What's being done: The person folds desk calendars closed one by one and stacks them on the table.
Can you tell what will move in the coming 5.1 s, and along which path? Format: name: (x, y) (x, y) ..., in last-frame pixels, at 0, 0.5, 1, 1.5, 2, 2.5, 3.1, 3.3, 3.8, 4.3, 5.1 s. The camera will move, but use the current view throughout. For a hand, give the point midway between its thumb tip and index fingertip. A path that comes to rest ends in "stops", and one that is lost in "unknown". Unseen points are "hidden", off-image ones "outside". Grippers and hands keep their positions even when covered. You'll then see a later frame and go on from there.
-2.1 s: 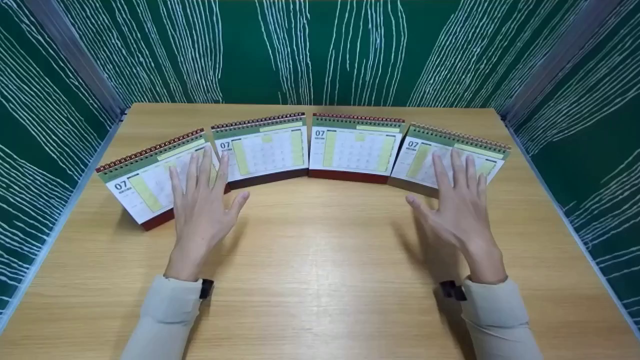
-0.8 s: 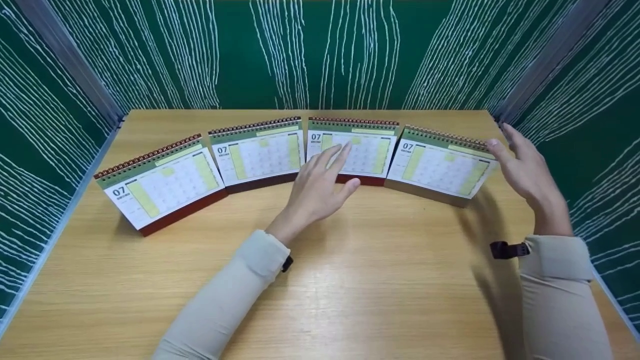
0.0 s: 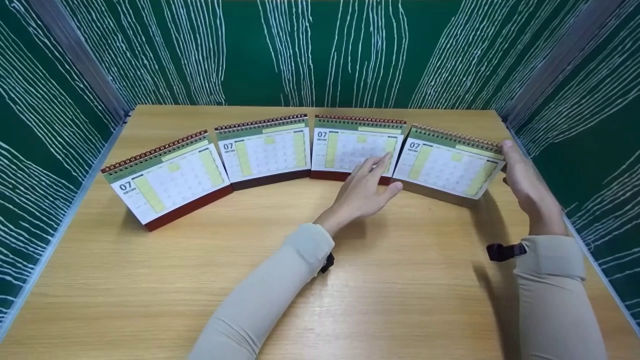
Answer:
left hand: (409, 165) (414, 163) (422, 163) (420, 159) (420, 160) (420, 160) (421, 160) (421, 160) (419, 159) (420, 159) (418, 154)
right hand: (522, 137) (518, 139) (515, 145) (513, 147) (512, 146) (518, 133) (518, 122) (523, 115) (537, 104) (548, 100) unknown

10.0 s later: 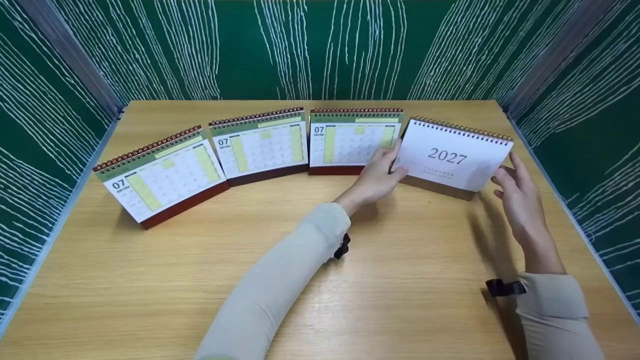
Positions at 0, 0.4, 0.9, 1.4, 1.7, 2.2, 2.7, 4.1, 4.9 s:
desk calendar with tan base and white 2027 cover: (449, 159) (450, 158) (450, 158) (450, 159) (451, 162) (452, 167) (447, 170) (353, 182) (330, 188)
left hand: (416, 150) (416, 147) (417, 145) (417, 146) (417, 146) (416, 146) (409, 150) (316, 164) (296, 171)
right hand: (519, 155) (516, 148) (509, 149) (511, 149) (510, 151) (513, 154) (510, 155) (409, 158) (383, 166)

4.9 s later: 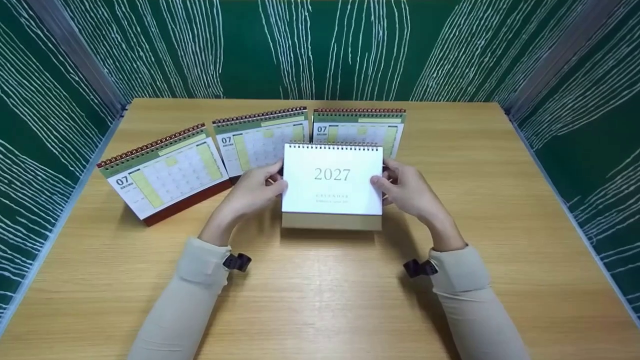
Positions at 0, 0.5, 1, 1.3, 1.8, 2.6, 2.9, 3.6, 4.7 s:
desk calendar with tan base and white 2027 cover: (332, 187) (330, 190) (329, 193) (329, 198) (329, 200) (328, 204) (328, 207) (328, 211) (327, 216)
left hand: (298, 170) (297, 171) (297, 172) (299, 172) (300, 175) (301, 178) (301, 181) (303, 186) (303, 195)
right hand: (385, 166) (382, 170) (381, 172) (379, 173) (378, 176) (376, 179) (375, 180) (372, 186) (369, 190)

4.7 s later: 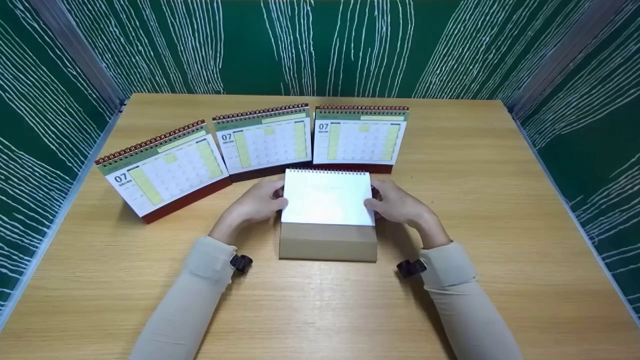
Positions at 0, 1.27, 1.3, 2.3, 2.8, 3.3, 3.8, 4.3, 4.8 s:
left hand: (304, 193) (300, 201) (301, 200) (299, 172) (310, 168) (323, 185) (324, 190) stops
right hand: (371, 188) (372, 191) (372, 191) (378, 178) (368, 176) (352, 193) (347, 196) stops

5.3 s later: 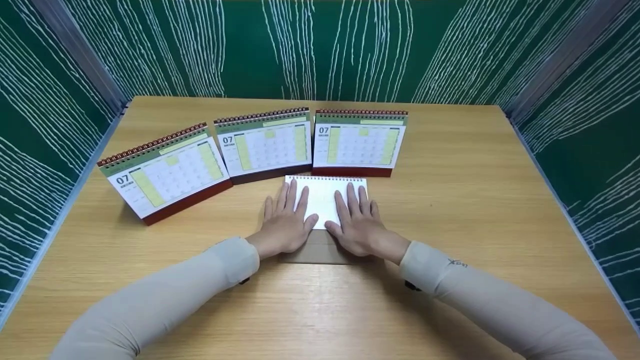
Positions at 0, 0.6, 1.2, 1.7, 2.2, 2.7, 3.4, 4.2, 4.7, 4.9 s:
left hand: (325, 197) (326, 197) (325, 198) (326, 199) (320, 198) (298, 183) (290, 195) (302, 206) stops

